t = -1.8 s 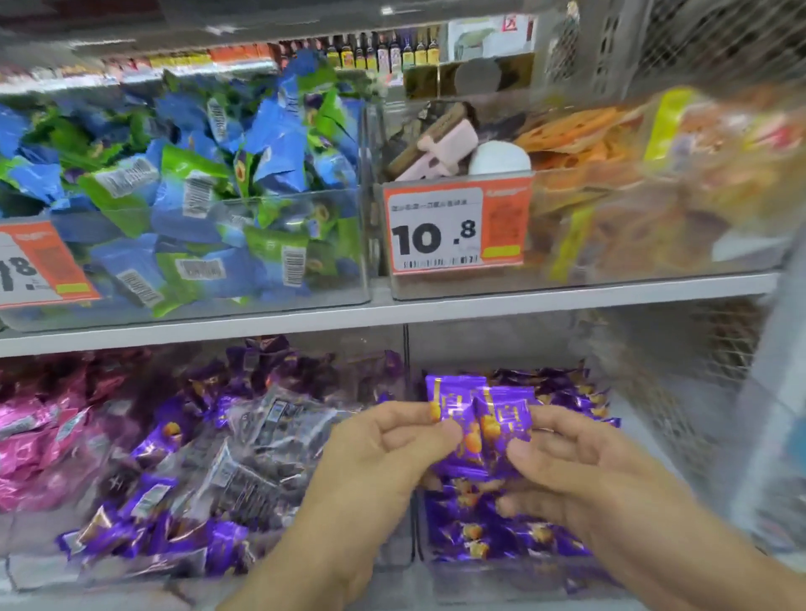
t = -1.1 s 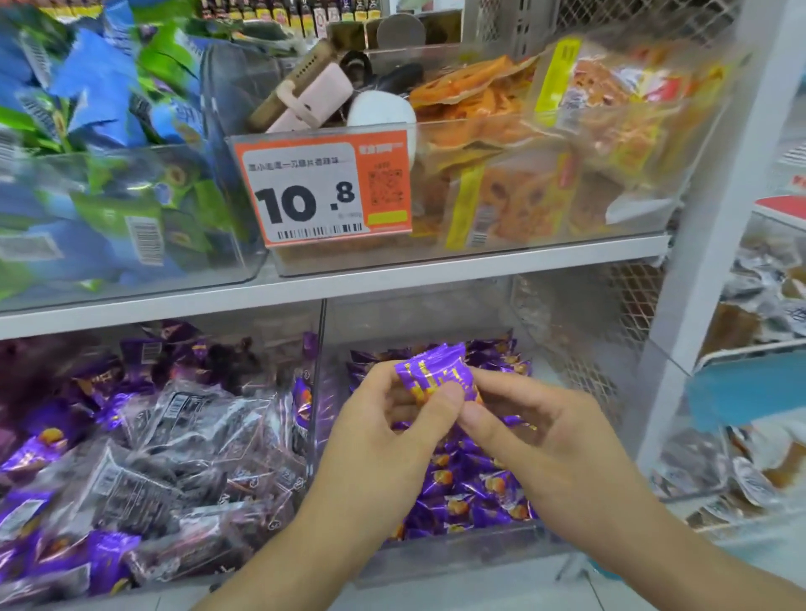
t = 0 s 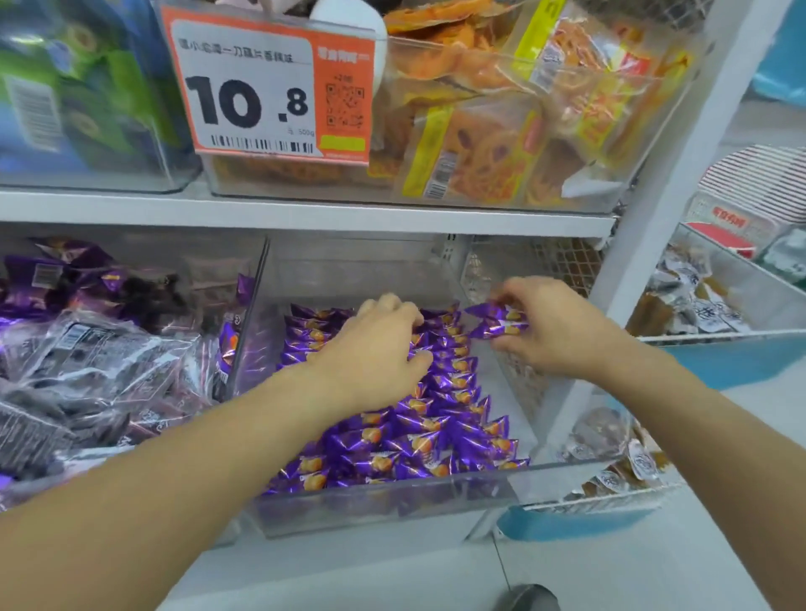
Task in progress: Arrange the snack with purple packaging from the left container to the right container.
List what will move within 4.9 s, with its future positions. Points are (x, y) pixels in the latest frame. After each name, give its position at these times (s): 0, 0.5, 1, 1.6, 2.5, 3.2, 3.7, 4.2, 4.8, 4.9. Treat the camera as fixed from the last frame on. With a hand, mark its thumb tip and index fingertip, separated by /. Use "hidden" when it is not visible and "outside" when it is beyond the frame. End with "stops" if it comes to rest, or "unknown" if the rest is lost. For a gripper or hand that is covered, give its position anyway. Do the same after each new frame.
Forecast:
purple snack packet: (497, 328) (471, 316) (468, 322) (461, 336) hidden hidden hidden hidden hidden hidden
purple snack packet: (495, 311) (467, 305) (466, 310) (463, 320) hidden hidden hidden hidden hidden hidden
purple snack packet: hidden hidden hidden hidden hidden outside (133, 386) (311, 374) (319, 327) (302, 331)
purple snack packet: hidden hidden hidden hidden (69, 282) outside (183, 449) (401, 306) (349, 363) (343, 358)
left hand: (431, 349)/(422, 315) (466, 355)/(455, 316) (463, 357)/(454, 319) (439, 298)/(436, 310) outside outside (131, 392)/(172, 410) (289, 368)/(306, 364) (342, 402)/(326, 329) (335, 394)/(322, 329)
right hand: (483, 342)/(489, 303) (485, 314)/(478, 302) (473, 321)/(478, 307) (459, 368)/(468, 388) (46, 299)/(73, 291) outside (174, 457)/(177, 404) (385, 320)/(394, 322) (365, 373)/(373, 321) (373, 362)/(372, 337)

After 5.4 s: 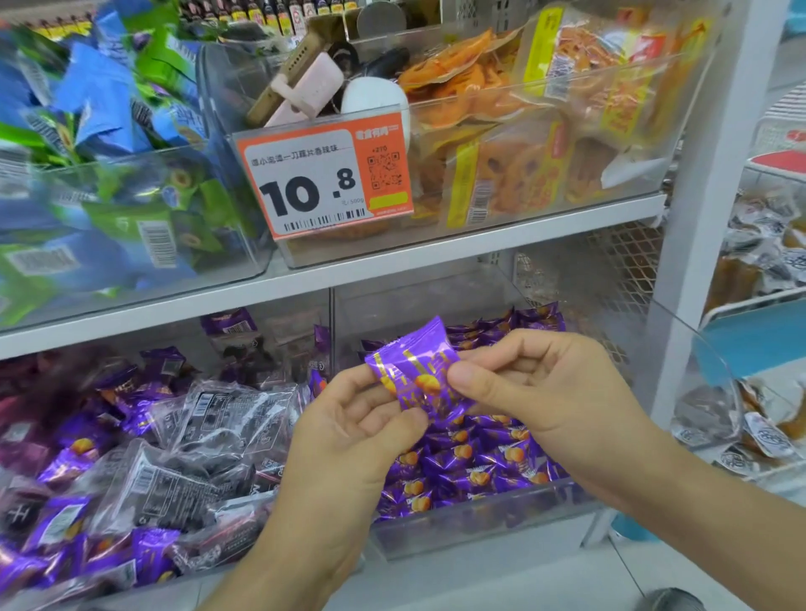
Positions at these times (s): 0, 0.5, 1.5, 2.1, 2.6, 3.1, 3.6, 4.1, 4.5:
purple snack packet: (395, 372) (408, 359) (551, 322) (538, 323) (533, 326) (541, 329) stops
purple snack packet: (428, 369) (428, 361) (558, 331) (547, 332) stops
left hand: (426, 420)/(412, 365) (438, 394)/(433, 362) (372, 389)/(339, 343) (363, 394)/(339, 345) (359, 393)/(335, 346) stops
right hand: (461, 381)/(463, 374) (454, 380)/(457, 377) (570, 344)/(572, 322) (548, 352)/(543, 320) (547, 357)/(554, 335) (547, 364)/(540, 330) (542, 353)/(544, 328) (544, 354)/(545, 328) (552, 353)/(547, 325)

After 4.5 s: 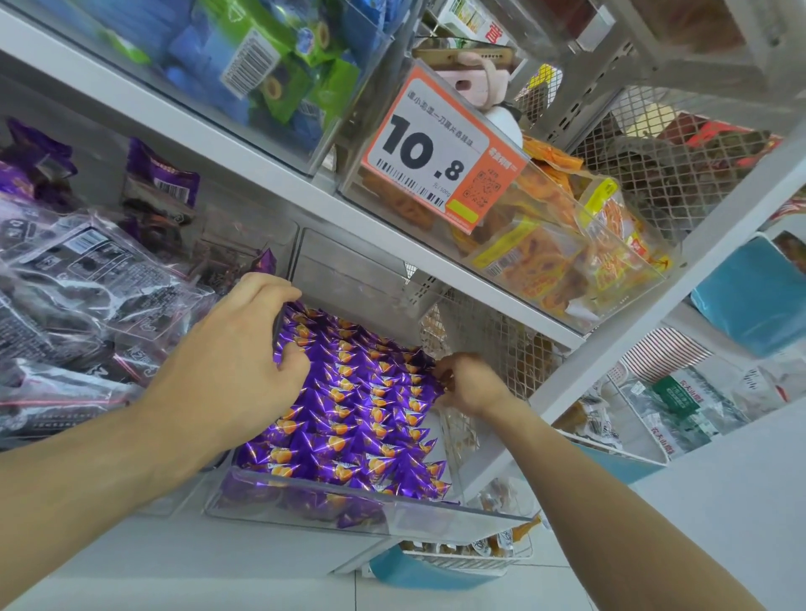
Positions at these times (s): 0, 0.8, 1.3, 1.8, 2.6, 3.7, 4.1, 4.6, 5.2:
purple snack packet: hidden hidden hidden hidden outside (109, 242) (353, 345) (397, 367) (385, 361)
purple snack packet: (162, 175) (162, 175) (162, 175) (162, 175) (128, 167) (237, 327) (407, 342) (455, 374) (461, 357)
left hand: (293, 341)/(299, 288) (295, 342)/(302, 290) (299, 344)/(300, 289) (119, 316)/(115, 266) outside/(6, 189) (84, 257)/(86, 222) (367, 380)/(339, 351) (431, 391)/(407, 351) (389, 376)/(394, 359)
right hand: (431, 401)/(437, 377) (437, 397)/(442, 386) (447, 375)/(442, 372) (195, 304)/(195, 293) (123, 183)/(139, 174) (220, 352)/(232, 341) (385, 359)/(396, 341) (468, 374)/(446, 354) (485, 369)/(462, 361)

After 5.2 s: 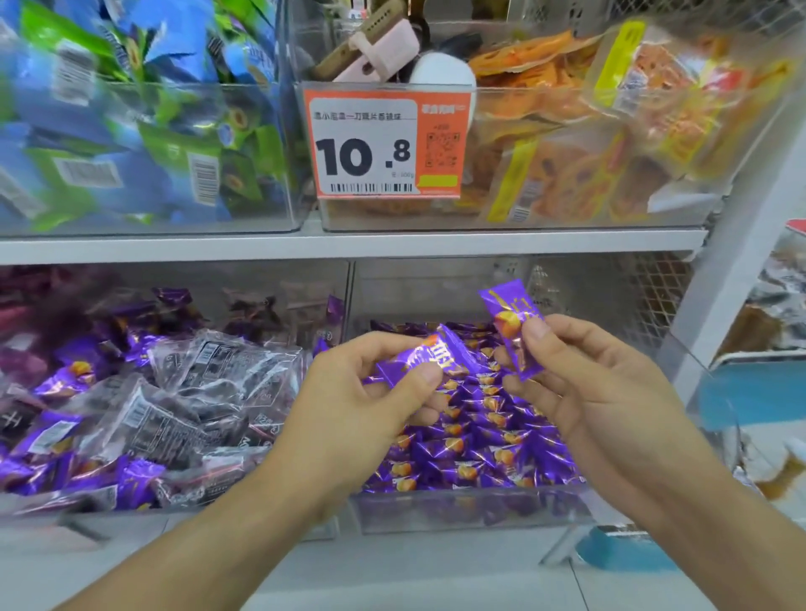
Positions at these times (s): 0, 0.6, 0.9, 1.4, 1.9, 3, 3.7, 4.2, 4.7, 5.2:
purple snack packet: (431, 360) (435, 379) (448, 379) (486, 436) (546, 397) (561, 364) (567, 374) stops
purple snack packet: (514, 325) (470, 345) (469, 382) (500, 437) (563, 399) (571, 374) (577, 384) stops
left hand: (439, 374)/(442, 354) (431, 379)/(445, 371) (464, 369)/(470, 384) (495, 439)/(510, 425) (545, 400)/(537, 346) (541, 448)/(541, 397) stops
right hand: (536, 330)/(523, 327) (495, 380)/(493, 346) (481, 405)/(465, 371) (505, 488)/(482, 405) (555, 429)/(536, 373) (563, 399)/(556, 360) (573, 406)/(569, 376) (576, 400)/(578, 390) (578, 396)/(572, 383) (578, 386)/(574, 387)

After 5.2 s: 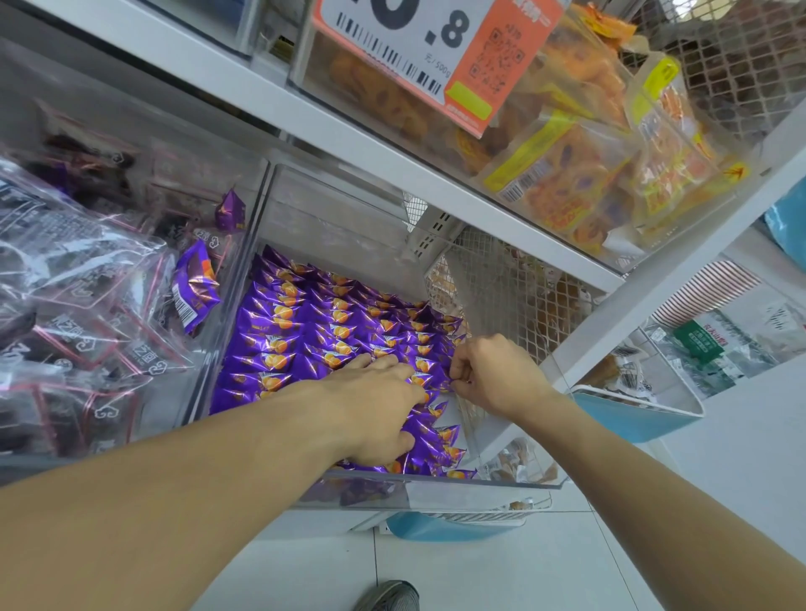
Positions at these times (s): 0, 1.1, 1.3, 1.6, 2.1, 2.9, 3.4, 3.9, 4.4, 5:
purple snack packet: hidden hidden hidden hidden outside outside (156, 232) (354, 268) (389, 327) (367, 360)
purple snack packet: (195, 285) (195, 285) (195, 285) (195, 285) (179, 274) outside (301, 258) (452, 328) (480, 339) (413, 328)
left hand: (417, 430)/(431, 383) (405, 434)/(412, 392) (414, 422)/(408, 396) (396, 360)/(383, 375) (121, 299)/(131, 259) outside (162, 245)/(213, 207) (373, 299)/(380, 277) (353, 354)/(384, 274) (376, 333)/(381, 333)
right hand: (457, 381)/(455, 382) (460, 383)/(456, 382) (463, 379)/(464, 382) (408, 336)/(407, 326) (170, 312)/(186, 258) outside (219, 268)/(266, 214) (492, 385)/(447, 307) (480, 345)/(498, 327) (446, 352)/(437, 318)

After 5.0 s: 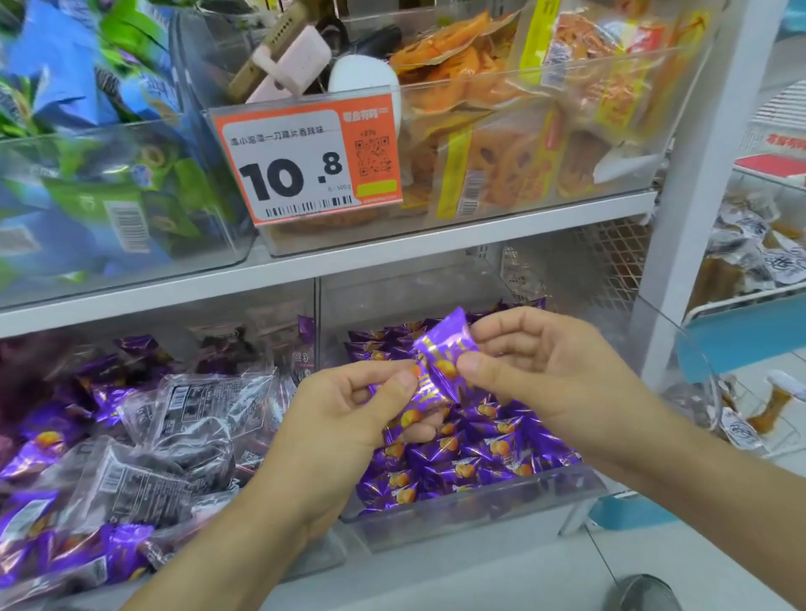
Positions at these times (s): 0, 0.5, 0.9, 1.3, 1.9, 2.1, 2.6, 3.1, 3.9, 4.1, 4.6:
purple snack packet: (413, 406) (428, 419) (463, 424) (541, 420) (569, 347) (562, 361) (562, 371) (565, 380) (571, 378) (562, 379) hidden
purple snack packet: (450, 357) (437, 419) (480, 424) (563, 420) (583, 351) (572, 368) (570, 380) (571, 390) (578, 391) (563, 395) hidden
left hand: (414, 380)/(426, 374) (406, 378)/(443, 390) (487, 422)/(467, 394) (575, 435)/(563, 376) (558, 406)/(539, 365) (547, 432)/(536, 399) (540, 435)/(534, 393) (535, 434)/(535, 389) (534, 432)/(527, 394) (528, 390)/(520, 396) (217, 436)/(223, 420)
right hand: (465, 373)/(462, 340) (454, 392)/(437, 382) (490, 442)/(483, 409) (546, 468)/(530, 388) (581, 373)/(565, 334) (585, 368)/(558, 348) (580, 393)/(561, 364) (577, 387)/(567, 374) (598, 383)/(574, 372) (548, 355)/(554, 355) (231, 416)/(226, 403)

